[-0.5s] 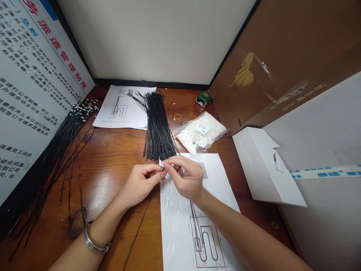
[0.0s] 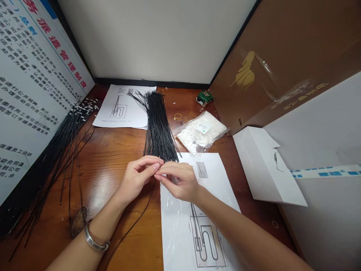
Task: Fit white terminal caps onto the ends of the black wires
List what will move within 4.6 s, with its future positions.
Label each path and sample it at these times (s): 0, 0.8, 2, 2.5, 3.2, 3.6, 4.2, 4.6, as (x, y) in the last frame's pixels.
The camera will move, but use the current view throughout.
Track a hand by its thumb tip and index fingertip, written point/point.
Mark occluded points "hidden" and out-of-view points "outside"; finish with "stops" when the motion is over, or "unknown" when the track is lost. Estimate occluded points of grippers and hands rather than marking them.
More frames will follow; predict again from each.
black wire: (135, 222) (129, 220) (128, 220) (127, 221) stops
white terminal cap: (162, 163) (162, 162) (161, 162) (162, 164) (165, 172) stops
left hand: (160, 164)/(162, 166) (162, 166)/(166, 166) (163, 165)/(164, 168) (163, 166)/(163, 170) (165, 173)/(164, 179) stops
right hand: (159, 175)/(156, 179) (165, 163)/(161, 162) (165, 164)/(160, 164) (166, 163)/(165, 167) (166, 169)/(171, 178) stops

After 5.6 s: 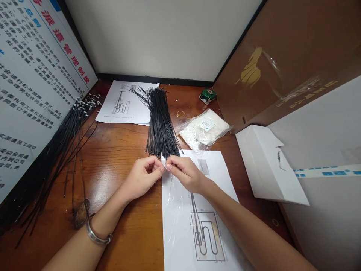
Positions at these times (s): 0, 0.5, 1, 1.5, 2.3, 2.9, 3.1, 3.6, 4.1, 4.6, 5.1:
black wire: hidden hidden hidden hidden (124, 215) (118, 223) (84, 189) hidden hidden hidden hidden
bunch of white-capped black wires: (53, 161) (53, 161) (53, 161) (53, 161) (53, 161) (53, 161) (53, 161) (53, 161) (38, 156) (42, 154) (42, 154)
left hand: (167, 167)/(162, 173) (167, 166)/(163, 173) (167, 165)/(164, 169) (167, 167)/(164, 172) (167, 165)/(165, 169) (153, 153)/(157, 150) (107, 135)/(110, 143) (114, 147)/(115, 141) (70, 146)/(73, 144) (129, 146)/(130, 145) (164, 153)/(159, 160)
right hand: (167, 165)/(171, 173) (167, 164)/(171, 172) (168, 162)/(171, 171) (167, 164)/(172, 174) (168, 161)/(173, 172) (206, 125)/(201, 132) (206, 137)/(200, 136) (200, 138)/(198, 135) (201, 139)/(198, 139) (201, 133)/(199, 133) (197, 133)/(195, 133)

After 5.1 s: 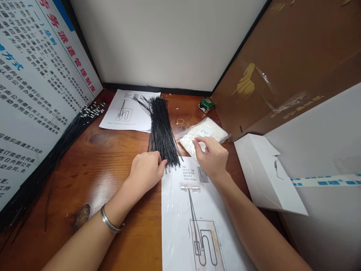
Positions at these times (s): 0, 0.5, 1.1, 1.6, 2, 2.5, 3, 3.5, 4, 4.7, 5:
black wire: hidden hidden (168, 176) (170, 182) (171, 186) (152, 196) (168, 193) (133, 211) (163, 208) (132, 204) (134, 209)
white terminal cap: (194, 140) (172, 152) (166, 160) (167, 159) hidden hidden hidden (164, 161) (167, 157) (171, 152) (169, 156)
left hand: (164, 160)/(159, 166) (164, 158)/(161, 165) (163, 156)/(164, 169) (164, 160)/(160, 169) (166, 160)/(162, 174) (165, 163)/(159, 173) (164, 156)/(165, 165) (165, 170)/(161, 177) (167, 159)/(166, 167) (164, 156)/(162, 167) (168, 161)/(165, 172)
right hand: (197, 141)/(194, 141) (178, 156)/(172, 152) (172, 161)/(166, 163) (172, 163)/(165, 161) (171, 164)/(166, 167) (169, 166)/(162, 164) (166, 170)/(160, 173) (171, 161)/(163, 158) (166, 170)/(161, 174) (175, 156)/(169, 149) (175, 158)/(167, 156)

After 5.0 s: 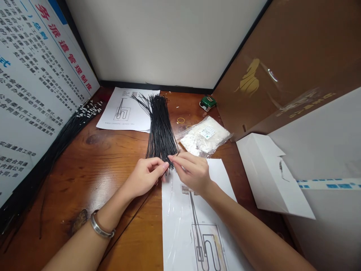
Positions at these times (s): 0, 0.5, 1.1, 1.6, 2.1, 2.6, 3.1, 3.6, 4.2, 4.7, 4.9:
black wire: (133, 216) (141, 220) (135, 218) (135, 218) (135, 217) (132, 218) (132, 218) (131, 218) (135, 220) (131, 219) (132, 220)
left hand: (169, 163)/(166, 175) (166, 163)/(169, 166) (162, 157)/(163, 159) (165, 158)/(165, 161) (165, 159)/(165, 163) (166, 163)/(167, 168) (166, 161)/(165, 169) (169, 164)/(168, 164) (167, 161)/(169, 166) (167, 161)/(168, 165) (169, 163)/(169, 168)
right hand: (176, 160)/(168, 159) (168, 168)/(161, 174) (172, 157)/(171, 156) (171, 159)/(171, 156) (173, 159)/(168, 157) (170, 162)/(166, 161) (173, 160)/(168, 159) (173, 161)/(168, 162) (174, 159)/(168, 157) (172, 159)/(167, 157) (170, 160)/(165, 159)

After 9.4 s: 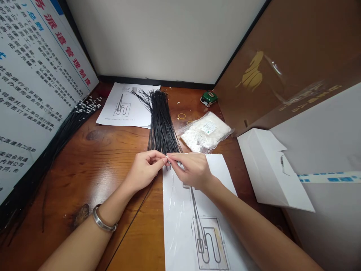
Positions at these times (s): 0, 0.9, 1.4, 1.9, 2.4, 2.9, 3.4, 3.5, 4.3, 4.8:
right hand: (172, 159)/(166, 160) (172, 157)/(166, 156) (171, 157)/(168, 157) (171, 158)/(170, 160) (170, 158)/(168, 160) (170, 157)/(168, 157) (170, 156)/(168, 157) (170, 156)/(168, 157) (175, 152)/(173, 152) (193, 139)/(202, 128)

